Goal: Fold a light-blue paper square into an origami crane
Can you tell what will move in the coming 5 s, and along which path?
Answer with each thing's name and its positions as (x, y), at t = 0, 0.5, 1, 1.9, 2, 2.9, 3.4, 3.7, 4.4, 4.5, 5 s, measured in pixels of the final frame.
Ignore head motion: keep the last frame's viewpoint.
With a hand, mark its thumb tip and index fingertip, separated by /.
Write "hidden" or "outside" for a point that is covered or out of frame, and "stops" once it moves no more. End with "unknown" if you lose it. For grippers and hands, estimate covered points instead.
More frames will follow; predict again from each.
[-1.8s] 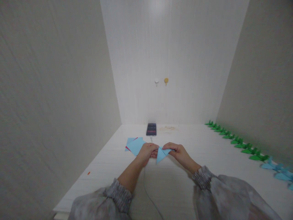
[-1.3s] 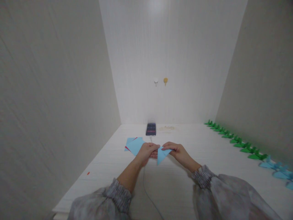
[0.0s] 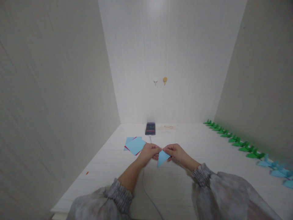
light-blue folded origami paper: (163, 157) (162, 158) (159, 152) (163, 159) (163, 160) (162, 150) (165, 148) (161, 146) stops
left hand: (162, 149)/(162, 152) (162, 150)/(161, 152) (157, 146)/(156, 149) (163, 152)/(162, 153) (163, 152)/(162, 153) (160, 145)/(159, 146) (157, 142)/(157, 144) (159, 144)/(156, 142) (162, 143)/(161, 145) stops
right hand: (163, 149)/(163, 155) (163, 150)/(163, 155) (167, 147)/(168, 150) (164, 152)/(165, 156) (164, 152)/(164, 155) (163, 148)/(163, 150) (166, 147)/(165, 150) (163, 147)/(163, 150) (163, 147)/(160, 147) stops

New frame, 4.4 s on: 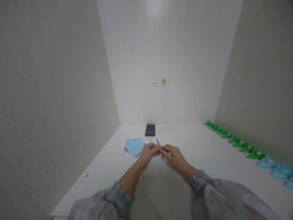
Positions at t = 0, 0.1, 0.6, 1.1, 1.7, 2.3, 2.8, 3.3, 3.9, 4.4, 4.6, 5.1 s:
light-blue folded origami paper: (160, 147) (160, 148) (160, 149) (159, 150) (162, 148) (167, 154) (165, 153) (166, 153) (162, 156) stops
left hand: (160, 147)/(160, 149) (160, 147)/(160, 149) (159, 147)/(158, 149) (160, 149)/(158, 149) (162, 149)/(159, 146) (165, 151)/(165, 148) (161, 147)/(163, 149) (161, 149)/(162, 149) (160, 149)/(160, 149) (161, 152)/(158, 143) stops

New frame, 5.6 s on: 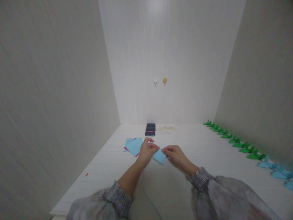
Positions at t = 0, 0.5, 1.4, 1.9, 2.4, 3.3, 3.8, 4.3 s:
light-blue folded origami paper: (160, 156) (159, 155) (158, 153) (163, 159) (164, 159) (164, 158) (161, 152) (154, 145)
left hand: (160, 147)/(154, 142) (160, 150)/(154, 142) (158, 147)/(150, 142) (164, 155)/(155, 146) (163, 154)/(156, 146) (164, 154)/(158, 147) (160, 148)/(154, 143) (153, 143)/(149, 143)
right hand: (163, 150)/(162, 154) (163, 149)/(162, 152) (168, 144)/(167, 148) (163, 150)/(164, 154) (163, 150)/(164, 153) (162, 151)/(163, 154) (162, 152)/(162, 157) (164, 149)/(163, 146)

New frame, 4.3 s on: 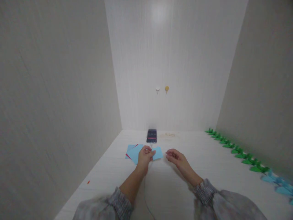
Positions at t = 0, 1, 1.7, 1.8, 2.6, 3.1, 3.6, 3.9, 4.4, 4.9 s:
light-blue folded origami paper: (157, 153) (163, 155) (163, 153) (163, 152) (162, 155) (162, 154) (163, 155) (163, 154) (163, 155) (164, 160)
left hand: (156, 151)/(152, 151) (160, 152)/(160, 157) (163, 157)/(161, 155) (163, 156)/(161, 155) (162, 155)/(159, 156) (162, 154)/(159, 156) (162, 154)/(158, 156) (162, 154)/(156, 153) (162, 154)/(156, 150) (165, 160)/(158, 153)
right hand: (167, 158)/(166, 155) (167, 158)/(166, 157) (168, 157)/(169, 157) (168, 157)/(168, 157) (168, 158)/(169, 159) (168, 158)/(169, 159) (167, 158)/(171, 157) (167, 159)/(171, 156) (168, 159)/(172, 155) (165, 163)/(166, 157)

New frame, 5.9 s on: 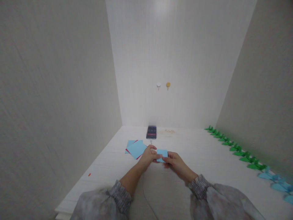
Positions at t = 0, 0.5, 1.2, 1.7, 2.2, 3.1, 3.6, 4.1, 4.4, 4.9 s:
light-blue folded origami paper: (162, 155) (163, 153) (164, 152) (164, 152) (163, 152) (157, 150) (161, 152) (160, 152) stops
left hand: (162, 156)/(156, 149) (160, 152)/(155, 147) (159, 147)/(160, 151) (161, 152)/(158, 152) (160, 151)/(155, 149) (157, 148)/(152, 145) (159, 149)/(154, 148) (159, 149)/(154, 148) (160, 149)/(155, 148) (160, 152)/(157, 147)

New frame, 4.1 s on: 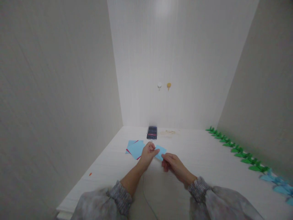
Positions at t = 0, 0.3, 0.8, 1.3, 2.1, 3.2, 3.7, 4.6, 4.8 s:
light-blue folded origami paper: (160, 153) (161, 153) (159, 151) (159, 155) (163, 159) (165, 156) stops
left hand: (160, 150)/(155, 149) (160, 150)/(155, 149) (160, 152)/(157, 147) (160, 155)/(157, 149) (164, 160)/(161, 152) (166, 161)/(164, 154) (166, 161)/(163, 154) (165, 158)/(164, 153) (165, 160)/(165, 153)
right hand: (163, 155)/(163, 163) (161, 159)/(163, 164) (165, 153)/(166, 157) (166, 160)/(164, 158) (165, 155)/(166, 159) (167, 152)/(169, 156) stops

